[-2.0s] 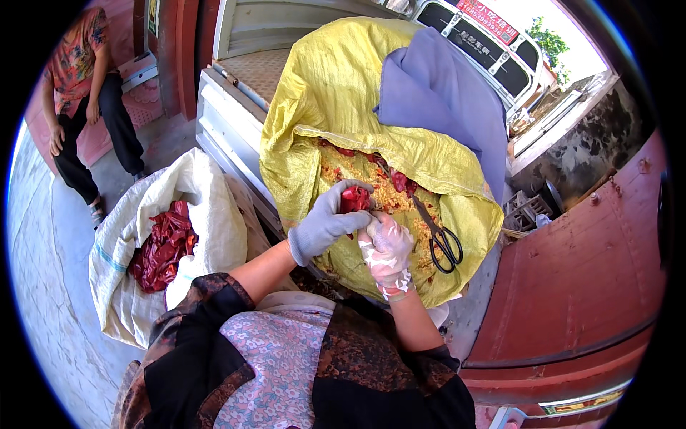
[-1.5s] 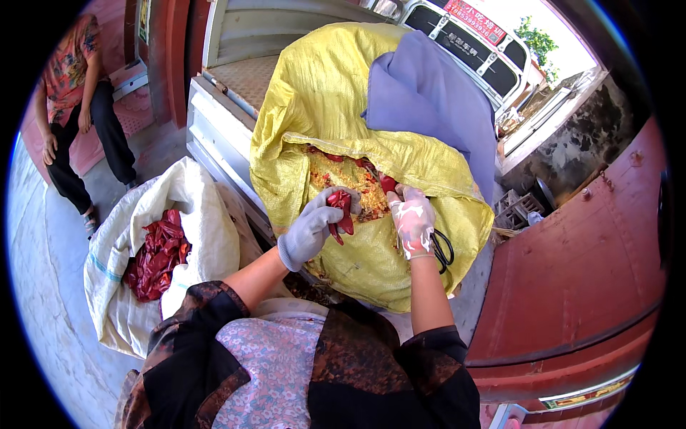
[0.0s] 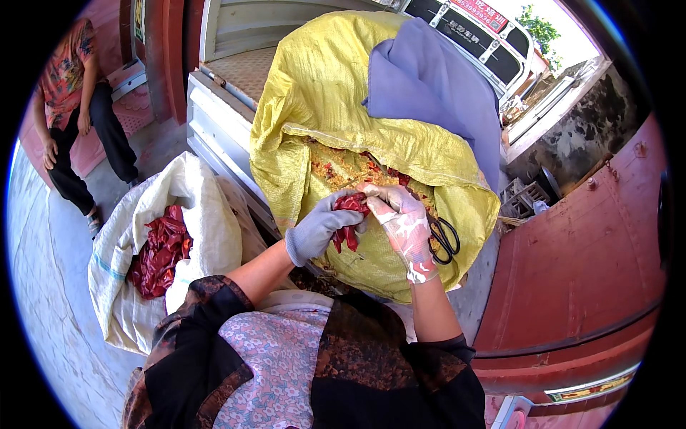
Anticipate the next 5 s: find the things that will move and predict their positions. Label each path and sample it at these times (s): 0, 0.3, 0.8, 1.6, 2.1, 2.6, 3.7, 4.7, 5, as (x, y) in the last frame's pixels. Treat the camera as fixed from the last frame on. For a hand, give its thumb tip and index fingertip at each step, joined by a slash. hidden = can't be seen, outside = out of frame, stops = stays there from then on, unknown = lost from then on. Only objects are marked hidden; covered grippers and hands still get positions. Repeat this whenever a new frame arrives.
handful of dried red chilies: (348, 214) (339, 218) (356, 217) (351, 215) (358, 207) (365, 200) (355, 236) (151, 198) (168, 232)
left hand: (360, 216)/(366, 206) (360, 225)/(364, 210) (377, 231)/(381, 228) (374, 217)/(376, 211) (372, 214)/(372, 209) (380, 207)/(380, 201) (364, 222)/(377, 236) (156, 201)/(161, 199) (179, 249)/(169, 229)
right hand: (366, 203)/(368, 189) (359, 216)/(357, 207) (383, 205)/(373, 201) (377, 204)/(376, 208) (388, 196)/(382, 195) (398, 179)/(393, 184) (385, 203)/(376, 202) (426, 179)/(421, 184) (455, 131)/(451, 130)

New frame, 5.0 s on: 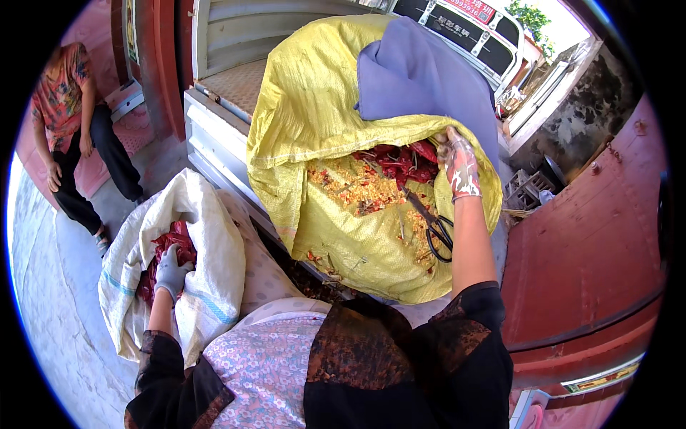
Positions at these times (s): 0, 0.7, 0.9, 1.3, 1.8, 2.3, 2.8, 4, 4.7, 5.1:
yellow woven sack: (359, 148) (364, 150) (360, 147) (367, 150) (370, 149) (380, 146) (383, 141) (378, 150) (372, 152) (369, 154)
left hand: (186, 264)/(174, 244) (322, 174)/(316, 124) (381, 171)/(384, 130) (388, 95)/(395, 88) (382, 28)/(394, 22) (417, 10)/(418, 3) outside (424, 58)/(422, 52) (413, 90)/(390, 76) (388, 103)/(375, 97)
right hand: (449, 127)/(445, 127) (424, 144)/(421, 146) (427, 155)/(421, 157) (418, 130)/(408, 134) (458, 112)/(463, 114) (438, 150)/(441, 159) (461, 153)/(451, 148) (435, 145)/(430, 146) (400, 172)/(403, 164) (445, 206)/(434, 181)

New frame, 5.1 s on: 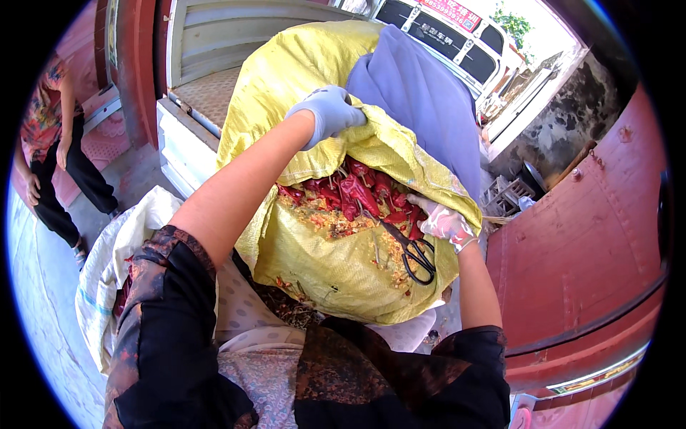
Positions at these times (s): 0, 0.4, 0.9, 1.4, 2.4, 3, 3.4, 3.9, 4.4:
yellow woven sack: (343, 172) (337, 172) (329, 170) (319, 172) (321, 173) stops
handful of dried red chilies: hidden hidden hidden hidden hidden (369, 191) (340, 209) (336, 223) (336, 223)
left hand: (364, 118)/(350, 110) (365, 136)/(359, 111) (284, 146)/(278, 108) (281, 148)/(270, 118) (276, 161)/(276, 149) (329, 215)/(330, 193) (337, 213)/(345, 207) (331, 226)/(328, 238) (334, 219)/(346, 228)
right hand: (422, 223)/(412, 197) (404, 203)/(405, 194) (433, 162)/(426, 166) (430, 181)/(417, 180) (380, 154)/(382, 153) (378, 162)/(378, 167) (349, 192)/(348, 189) (348, 206)/(347, 210) (360, 201)/(344, 204)

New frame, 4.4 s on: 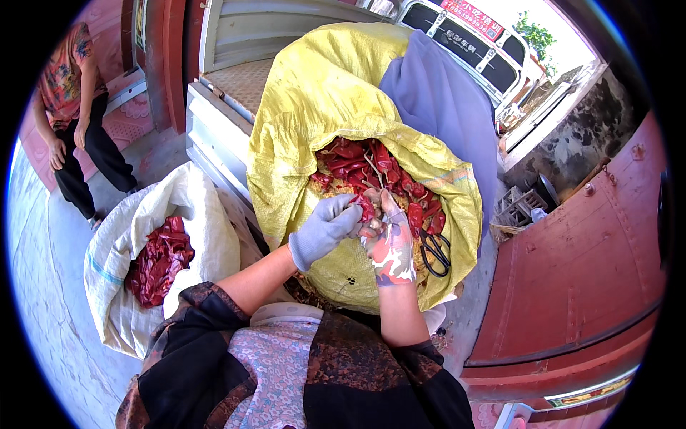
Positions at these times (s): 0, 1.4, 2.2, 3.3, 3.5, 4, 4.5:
handful of dried red chilies: (363, 209) (360, 212) (357, 218) (351, 231) (355, 230) (352, 215) (352, 216)
left hand: (363, 204)/(373, 214) (365, 212)/(364, 214) (359, 210)/(370, 202) (368, 219)/(369, 224) (366, 219)/(370, 223) (361, 218)/(365, 218) (365, 225)/(362, 211)
right hand: (386, 191)/(371, 193) (389, 188)/(371, 193) (372, 190)/(368, 187) (365, 197)/(364, 199) (375, 193)/(369, 193) (377, 221)/(377, 224) (358, 223)/(367, 213)

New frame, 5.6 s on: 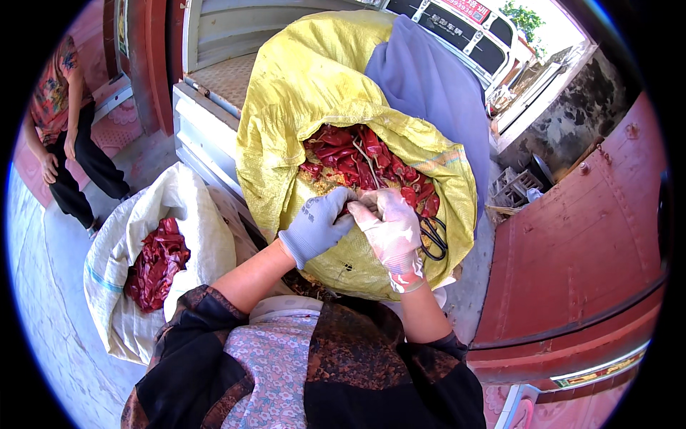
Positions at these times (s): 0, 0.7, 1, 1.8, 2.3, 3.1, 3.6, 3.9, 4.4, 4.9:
handful of dried red chilies: (348, 209) (338, 226) (332, 241) (339, 233) (339, 250) (335, 232) (326, 239) (334, 246) (345, 236) (333, 225)
left hand: (355, 214)/(354, 202) (353, 217)/(350, 218) (346, 223)/(346, 234) (356, 224)/(360, 232) (350, 246)/(352, 258) (338, 233)/(352, 234) (329, 225)/(344, 230) (338, 232)/(352, 236) (345, 216)/(366, 225) (353, 232)/(361, 214)
right hand: (359, 204)/(366, 202) (404, 208)/(418, 195) (406, 208)/(415, 194) (357, 247)/(362, 236) (358, 231)/(355, 216) (375, 230)/(370, 223) (431, 215)/(423, 199) (447, 201)/(446, 188) (346, 263)/(343, 256) (357, 254)/(353, 242)

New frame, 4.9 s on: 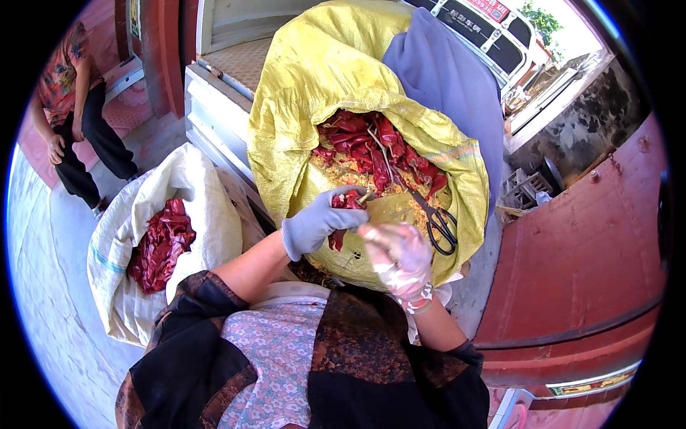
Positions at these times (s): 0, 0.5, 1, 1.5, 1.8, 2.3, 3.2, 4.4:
handful of dried red chilies: (344, 212) (350, 219) (353, 219) (344, 238) (355, 229) (351, 225) (353, 226) (143, 229)
left hand: (365, 221)/(373, 203) (369, 234)/(375, 225) (365, 232)/(366, 234) (356, 210)/(364, 241) (365, 219)/(374, 232) (362, 228)/(363, 237) (358, 230)/(363, 214) (133, 209)/(144, 205)
right hand: (367, 243)/(364, 231) (368, 213)/(367, 206) (379, 206)/(370, 202) (368, 212)/(365, 204) (378, 206)/(376, 207) (374, 208)/(367, 207) (380, 206)/(367, 215) (385, 172)/(397, 172)

